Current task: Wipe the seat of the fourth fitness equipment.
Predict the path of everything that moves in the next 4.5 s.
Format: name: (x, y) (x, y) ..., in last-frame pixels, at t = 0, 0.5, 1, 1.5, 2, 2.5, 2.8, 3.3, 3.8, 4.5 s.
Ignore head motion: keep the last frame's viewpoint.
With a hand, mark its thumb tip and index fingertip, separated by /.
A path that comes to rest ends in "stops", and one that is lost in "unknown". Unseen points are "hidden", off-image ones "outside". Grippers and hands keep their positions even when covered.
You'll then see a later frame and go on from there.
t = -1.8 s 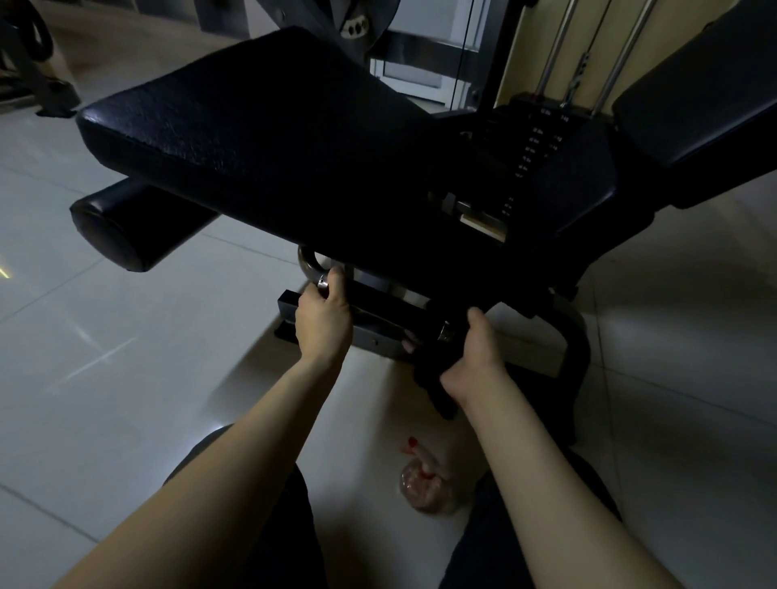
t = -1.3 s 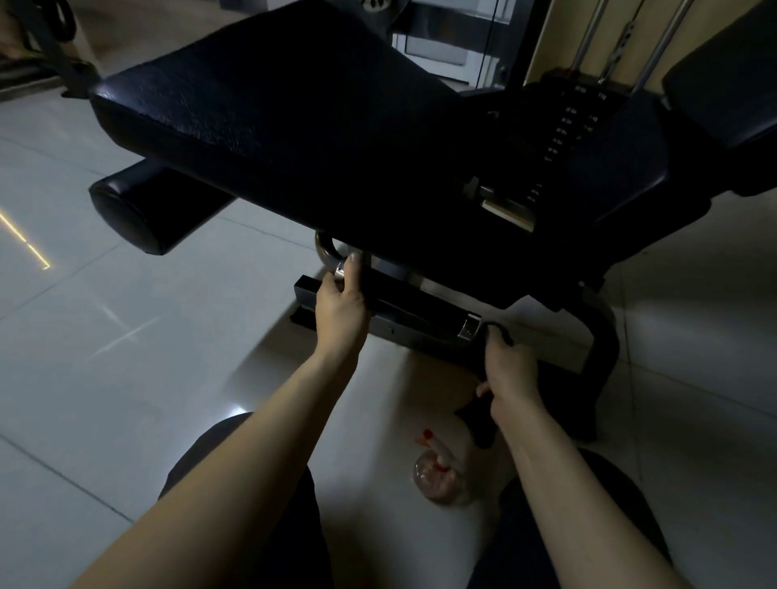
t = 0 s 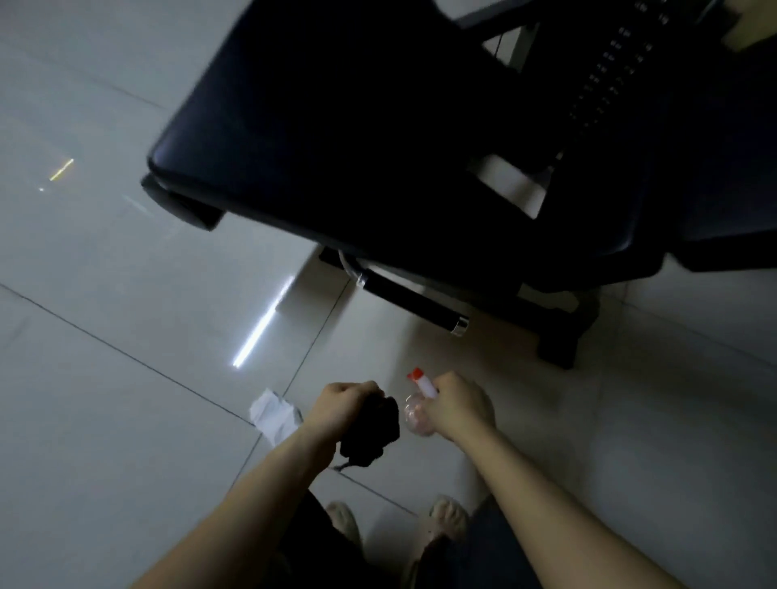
pink spray bottle with white and red trigger head: (420, 406) (493, 241) outside outside (563, 33) (596, 77) (618, 105) (658, 94) (588, 70) (566, 67)
dark cleaning cloth: (370, 429) (474, 235) outside outside (446, 27) hidden hidden hidden hidden hidden
left hand: (378, 391)/(375, 427) (536, 91)/(505, 166) outside outside (464, 25)/(447, 23) (467, 55)/(448, 45) stops
right hand: (415, 384)/(431, 406) (512, 248)/(536, 217) outside outside (565, 19)/(546, 23) (587, 70)/(565, 69) (619, 97)/(601, 104) (633, 93)/(601, 83) (570, 69)/(538, 64) (551, 65)/(517, 55)

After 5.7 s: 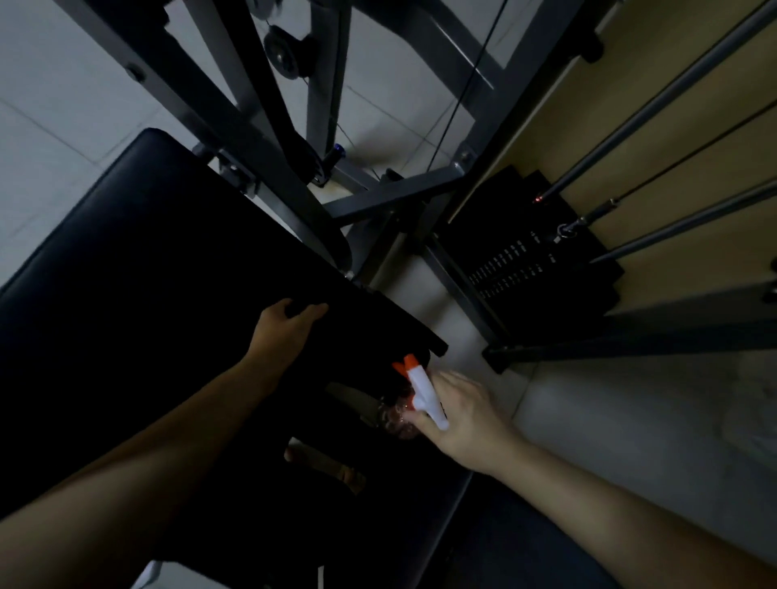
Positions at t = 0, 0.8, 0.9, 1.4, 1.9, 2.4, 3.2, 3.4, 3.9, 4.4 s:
dark cleaning cloth: (313, 334) (334, 350) (333, 348) (331, 349) (329, 347) (334, 348) (392, 295) (398, 307) (382, 249) (341, 277)
left hand: (325, 301)/(314, 304) (339, 323)/(344, 316) (342, 316)/(343, 313) (343, 315)/(340, 315) (342, 320)/(342, 314) (348, 325)/(345, 312) (377, 317)/(385, 285) (352, 290)/(353, 281) (299, 239)/(290, 236) (299, 240)/(286, 238)
right hand: (408, 408)/(414, 394) (419, 427)/(424, 397) (412, 442)/(413, 395) (416, 430)/(413, 407) (428, 412)/(416, 391) (419, 455)/(414, 383) (406, 304)/(409, 281) (429, 277)/(442, 292) (365, 234)/(372, 240) (326, 268)/(317, 268)

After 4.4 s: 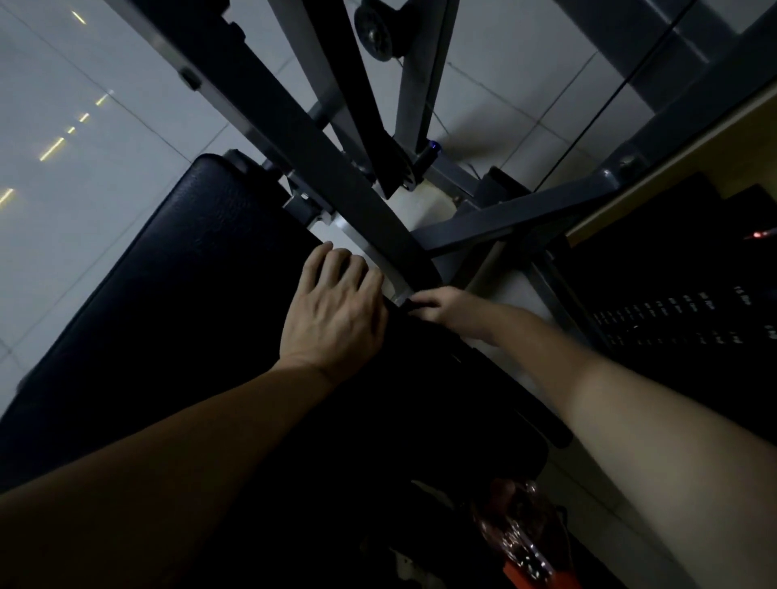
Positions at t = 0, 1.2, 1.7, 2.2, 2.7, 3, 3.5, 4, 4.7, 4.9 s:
dark cleaning cloth: (429, 328) (426, 325) (420, 328) (438, 336) (439, 338) (443, 329) (448, 340) (453, 342) (462, 330) (438, 329)
right hand: (410, 315)/(399, 314) (422, 316)/(421, 322) (410, 306)/(411, 319) (422, 320)/(422, 332) (435, 332)/(425, 335) (471, 318)/(444, 313) (442, 343)/(433, 331) (455, 334)/(452, 335) (466, 321)/(449, 314) (429, 324)/(423, 326)

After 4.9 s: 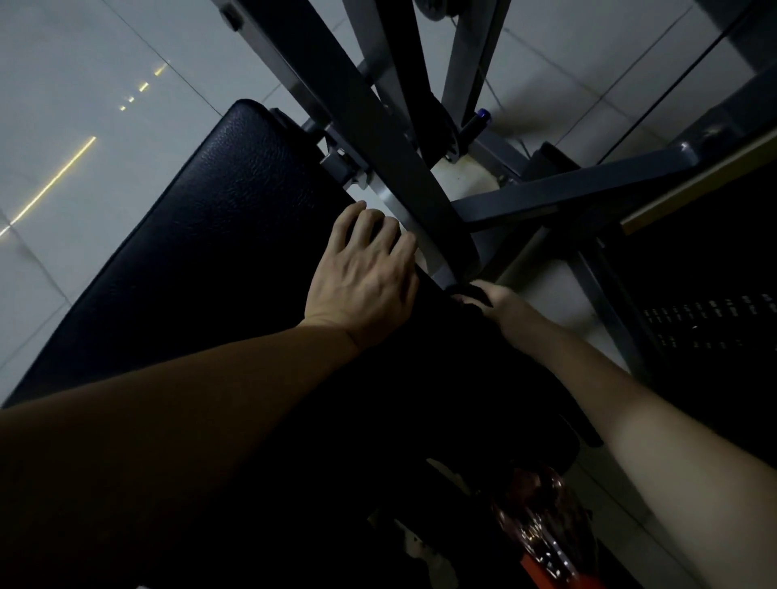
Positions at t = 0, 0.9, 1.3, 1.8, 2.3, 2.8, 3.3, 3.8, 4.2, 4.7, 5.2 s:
dark cleaning cloth: (470, 307) (470, 305) (462, 312) (482, 323) (513, 308) (504, 333) (498, 341) (511, 361) (522, 358) (508, 363) (531, 372)
left hand: (409, 262)/(391, 253) (410, 260)/(392, 254) (407, 261)/(392, 253) (407, 261)/(391, 255) (405, 263)/(390, 253) (404, 262)/(389, 254) (406, 265)/(393, 255) (482, 342)/(480, 314) (508, 367)/(483, 348) (503, 366)/(482, 345) (501, 368)/(479, 347)
right hand: (461, 302)/(454, 303) (447, 283)/(450, 291) (434, 286)/(447, 304) (466, 310)/(460, 322) (526, 279)/(511, 294) (490, 323)/(489, 333) (494, 328)/(489, 337) (512, 352)/(510, 367) (518, 339)/(515, 358) (510, 342)/(508, 358) (537, 371)/(530, 386)

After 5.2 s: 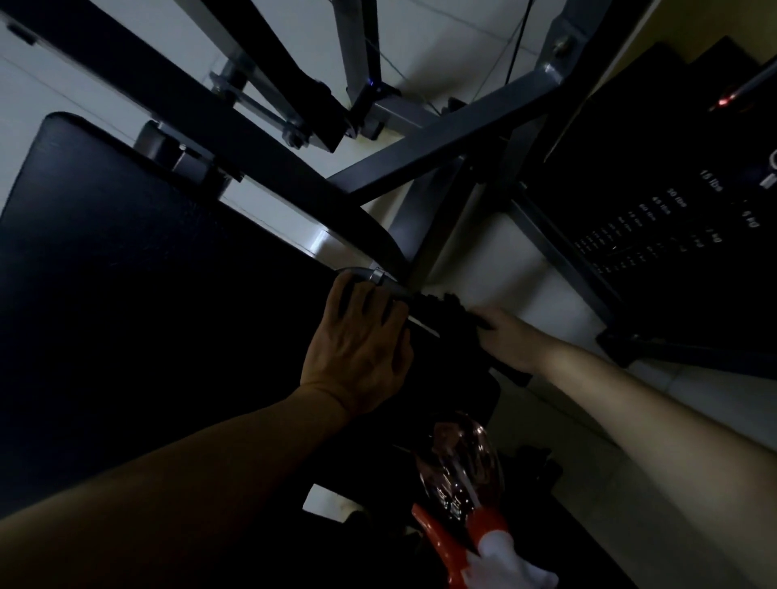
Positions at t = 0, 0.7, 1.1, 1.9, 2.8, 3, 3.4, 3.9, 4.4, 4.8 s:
dark cleaning cloth: (455, 328) (485, 320) (434, 320) (443, 324) (511, 362) (506, 341) (499, 364) (499, 351) (428, 302) (443, 302)
right hand: (459, 325)/(459, 341) (486, 337)/(476, 328) (427, 296)/(450, 330) (425, 307)/(448, 338) (520, 349)/(513, 353) (527, 335)/(526, 353) (495, 359)/(496, 372) (511, 340)/(501, 352) (406, 285)/(415, 314) (448, 314)/(436, 302)

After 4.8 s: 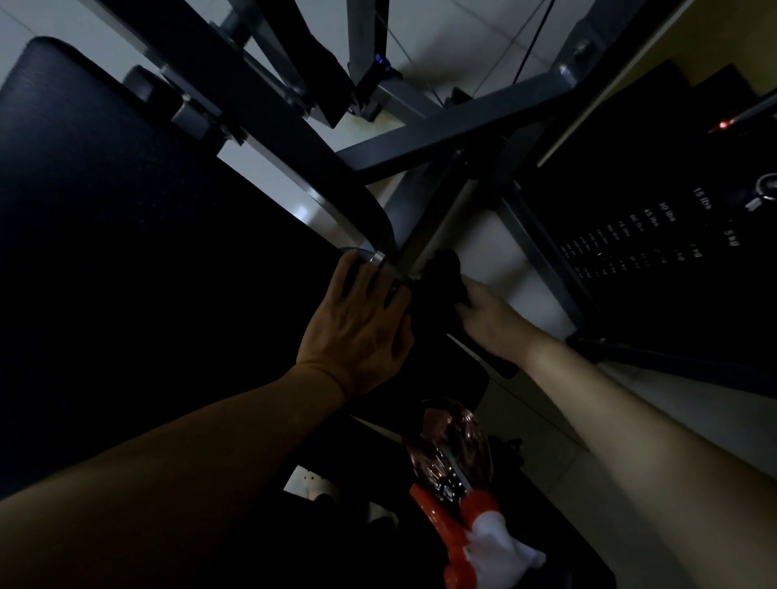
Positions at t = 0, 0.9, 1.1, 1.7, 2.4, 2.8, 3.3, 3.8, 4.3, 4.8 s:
pink spray bottle with white and red trigger head: (469, 494) (469, 494) (469, 494) (469, 494) (469, 494) (469, 494) (469, 494) (469, 494) (469, 494) (449, 499)
dark cleaning cloth: (439, 291) (464, 313) (426, 287) (495, 325) (442, 286) (520, 345) (475, 311) (537, 358) (537, 388) outside
left hand: (405, 311)/(385, 291) (404, 312)/(384, 292) (405, 311)/(383, 292) (402, 312)/(383, 292) (408, 311)/(384, 292) (403, 312)/(382, 287) (409, 313)/(389, 282) (406, 316)/(389, 286) (518, 470)/(530, 343) outside
right hand: (443, 303)/(431, 291) (464, 343)/(460, 326) (412, 262)/(407, 286) (493, 330)/(508, 329) (432, 277)/(425, 293) (507, 318)/(508, 344) (468, 328)/(471, 297) (525, 348)/(545, 344) (429, 491)/(436, 390) (486, 572)/(483, 528)

